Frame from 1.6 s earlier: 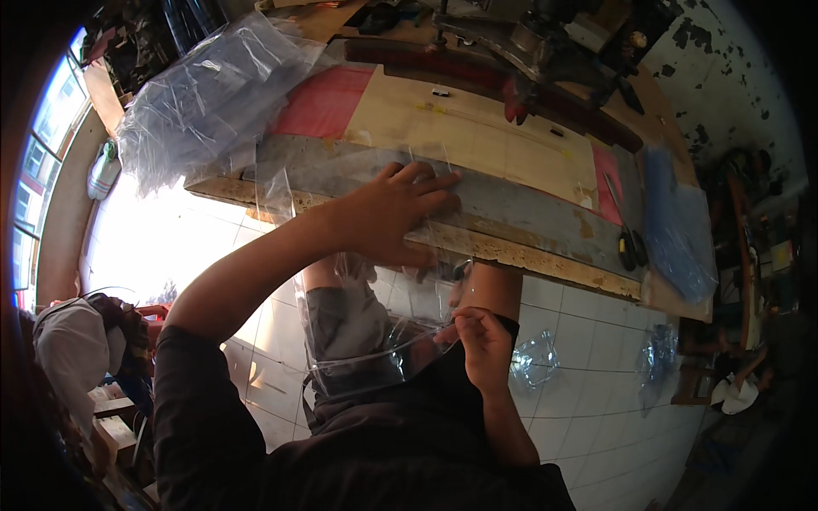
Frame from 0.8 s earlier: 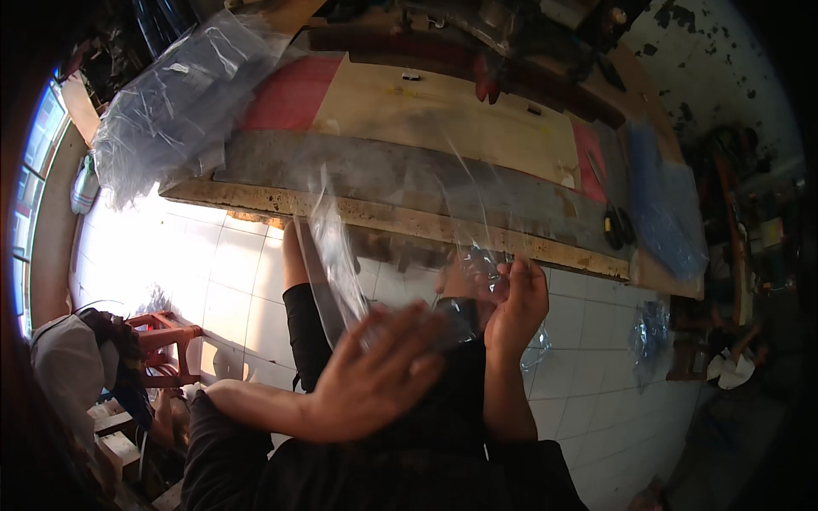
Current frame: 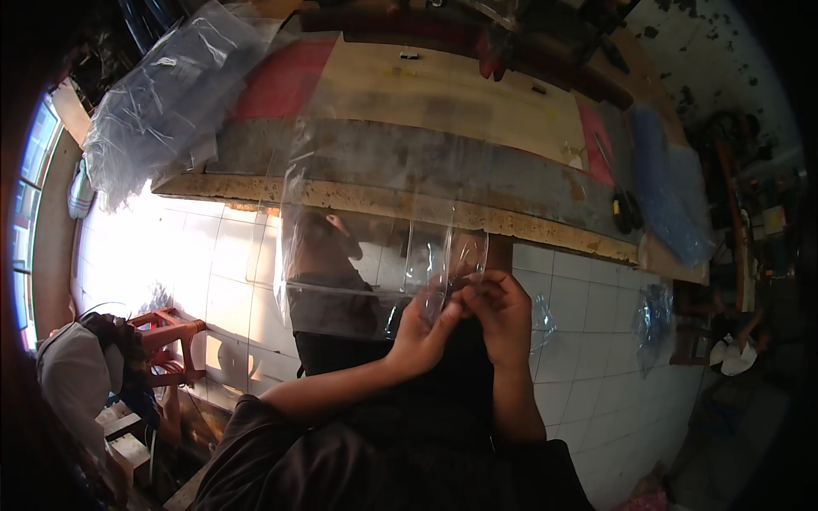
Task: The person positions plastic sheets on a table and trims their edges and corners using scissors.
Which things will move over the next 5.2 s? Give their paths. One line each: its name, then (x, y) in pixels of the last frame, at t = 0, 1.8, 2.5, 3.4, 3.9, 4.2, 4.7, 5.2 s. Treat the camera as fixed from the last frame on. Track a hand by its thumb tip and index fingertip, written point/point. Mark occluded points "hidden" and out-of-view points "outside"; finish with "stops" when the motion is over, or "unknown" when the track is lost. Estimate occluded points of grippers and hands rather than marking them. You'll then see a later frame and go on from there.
clear plastic cover sheet: (381, 224) (395, 227) (389, 206) (391, 207) stops
left hand: (459, 310)/(460, 271) (454, 353)/(464, 349) (472, 275)/(487, 232) (466, 290)/(487, 242) (468, 289)/(487, 240) (473, 274)/(487, 223) (476, 270)/(499, 221) (480, 252)/(503, 215)
right hand: (467, 288)/(465, 274) (505, 260)/(493, 260) (508, 250)/(492, 252) (492, 269)/(487, 259) (483, 289)/(479, 273) (490, 284)/(487, 269) (486, 285)/(486, 269) (508, 264)/(503, 252)

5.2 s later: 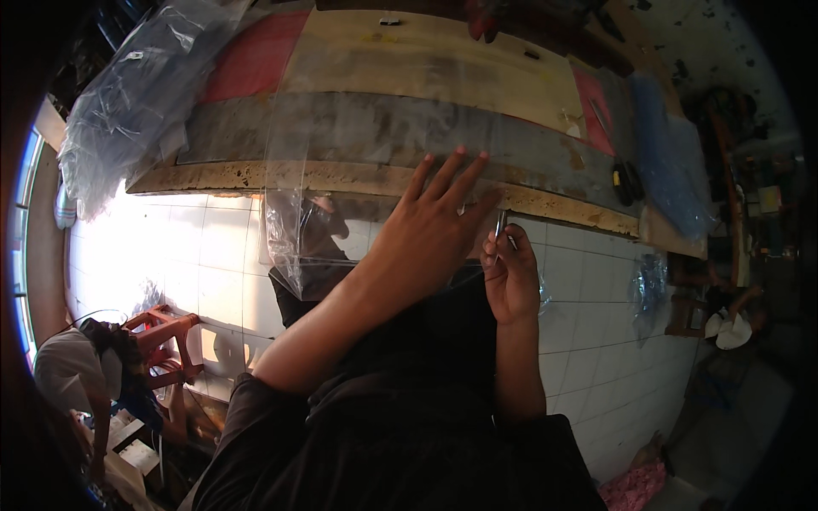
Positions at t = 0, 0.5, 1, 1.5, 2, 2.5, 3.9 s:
scissors with black and yellow handles: (617, 158) (617, 158) (617, 158) (617, 158) (617, 158) (619, 161) (528, 246)
left hand: (474, 228)/(498, 187) (473, 244)/(501, 207) (473, 241)/(502, 205) (478, 238)/(504, 198) (484, 234)/(505, 195) (476, 229)/(501, 192) (472, 302)/(475, 272)
right hand: (504, 240)/(499, 227) (505, 236)/(496, 234) (501, 239)/(491, 233) (508, 227)/(495, 232) (499, 223)/(490, 224) (639, 176)/(638, 174) (487, 259)/(496, 250)

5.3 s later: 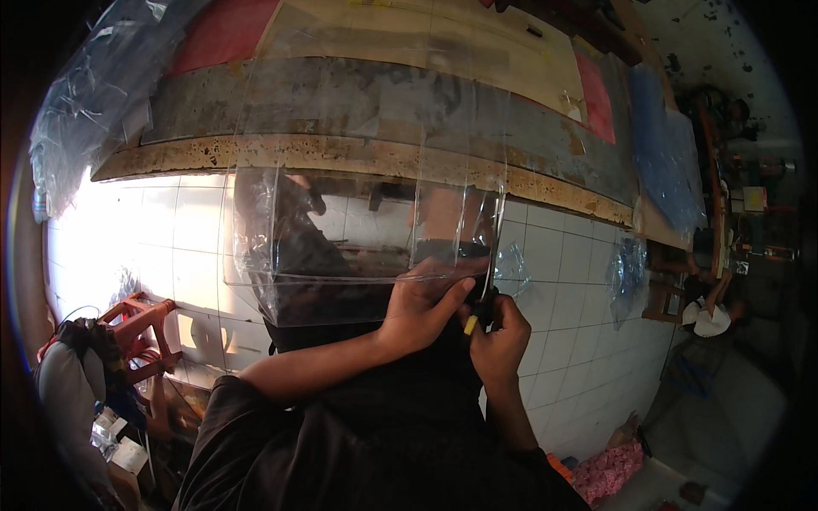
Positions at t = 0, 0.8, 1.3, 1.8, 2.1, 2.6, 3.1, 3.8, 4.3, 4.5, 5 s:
clear plastic cover sheet: (368, 179) (371, 183) (371, 185) (373, 192) (375, 200) (372, 212) (377, 212) (381, 211) (368, 184) (371, 182) (380, 193)
scissors with black and yellow handles: (489, 278) (489, 283) (492, 286) (497, 293) (499, 296) (498, 302) (500, 305) (502, 305) (502, 300) (497, 298) (504, 300)
left hand: (466, 284)/(473, 265) (470, 293)/(476, 253) (471, 295)/(478, 258) (471, 304)/(481, 262) (470, 316)/(486, 276) (461, 321)/(491, 285) (464, 316)/(479, 289) (462, 322)/(490, 266) (456, 316)/(469, 258) (457, 299)/(476, 256) (451, 318)/(478, 276)
right hand: (456, 309)/(483, 308) (466, 313)/(479, 315) (467, 314)/(481, 319) (472, 321)/(479, 318) (479, 321)/(485, 319) (482, 334)/(486, 327) (480, 342)/(485, 330) (478, 334)/(491, 336) (476, 332)/(486, 330) (469, 327)/(485, 322) (476, 328)/(498, 320)

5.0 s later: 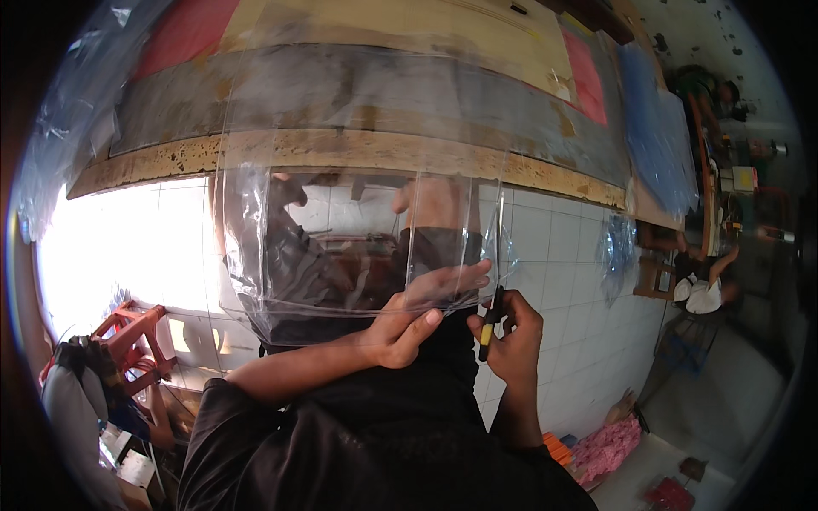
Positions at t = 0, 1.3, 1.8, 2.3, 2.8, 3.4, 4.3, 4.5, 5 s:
clear plastic cover sheet: (358, 185) (370, 165) (378, 159) (380, 162) (374, 173) stops
scissors with black and yellow handles: (495, 291) (519, 251) (487, 281) (494, 253) (489, 263) (487, 266) stops
left hand: (440, 314)/(466, 266) (466, 239)/(491, 196) (469, 215)/(494, 167) (462, 218)/(492, 168) (460, 232)/(492, 176) stops
right hand: (467, 319)/(489, 309) (469, 262)/(482, 255) (453, 311)/(479, 287) (454, 279)/(486, 277) (458, 286)/(485, 291) (462, 288)/(485, 294) (461, 287)/(481, 296) (464, 288)/(481, 297) (469, 293)/(479, 300)

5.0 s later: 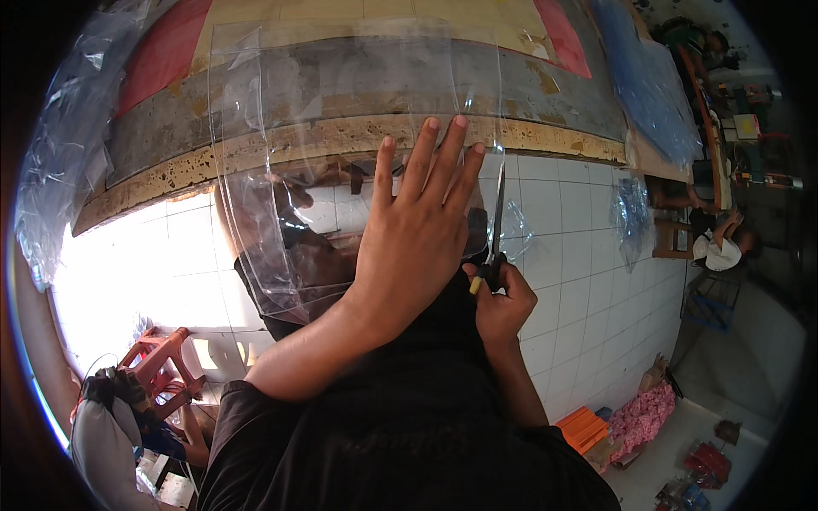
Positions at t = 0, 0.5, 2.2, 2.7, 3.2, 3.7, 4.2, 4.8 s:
clear plastic cover sheet: (355, 164) hidden hidden (359, 175) (345, 176) (299, 174) (298, 171) (307, 177)
scissors with black and yellow handles: (493, 247) (495, 248) (495, 224) (502, 229) (520, 218) (460, 223) (469, 224) (481, 229)
right hand: (479, 271)/(490, 276) (483, 274)/(487, 276) (474, 246)/(492, 248) (477, 248)/(494, 253) (463, 239)/(477, 224) (415, 255)/(427, 240) (420, 256)/(433, 240) (434, 258)/(447, 243)

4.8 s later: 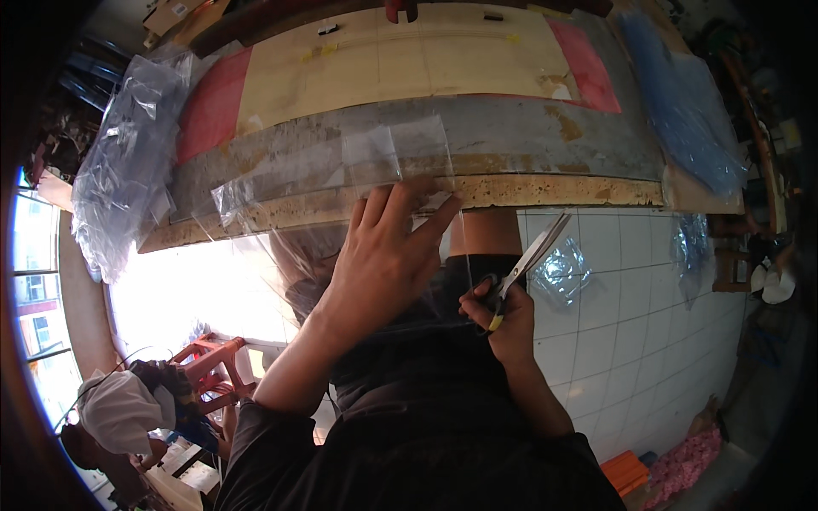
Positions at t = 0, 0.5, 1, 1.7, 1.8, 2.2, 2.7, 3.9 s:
clear plastic cover sheet: (343, 230) (341, 234) (342, 237) (340, 234) (340, 235) (343, 244) (347, 249) (356, 274)
scissors with black and yellow handles: (510, 278) (519, 237) (530, 222) (528, 238) (528, 240) (525, 245) (527, 256) (547, 245)
left hand: (426, 238)/(459, 198) (432, 237)/(465, 196) (441, 243)/(465, 197) (441, 246)/(463, 206) (441, 247)/(463, 206) (443, 250)/(456, 202) (457, 253)/(466, 190) (466, 203)/(435, 203)
right hand: (463, 305)/(476, 291) (459, 246)/(483, 230) (474, 235)/(492, 226) (484, 252)/(494, 236) (478, 254)/(491, 237) (471, 261)/(489, 246) (473, 275)/(490, 254) (489, 269)/(502, 246)

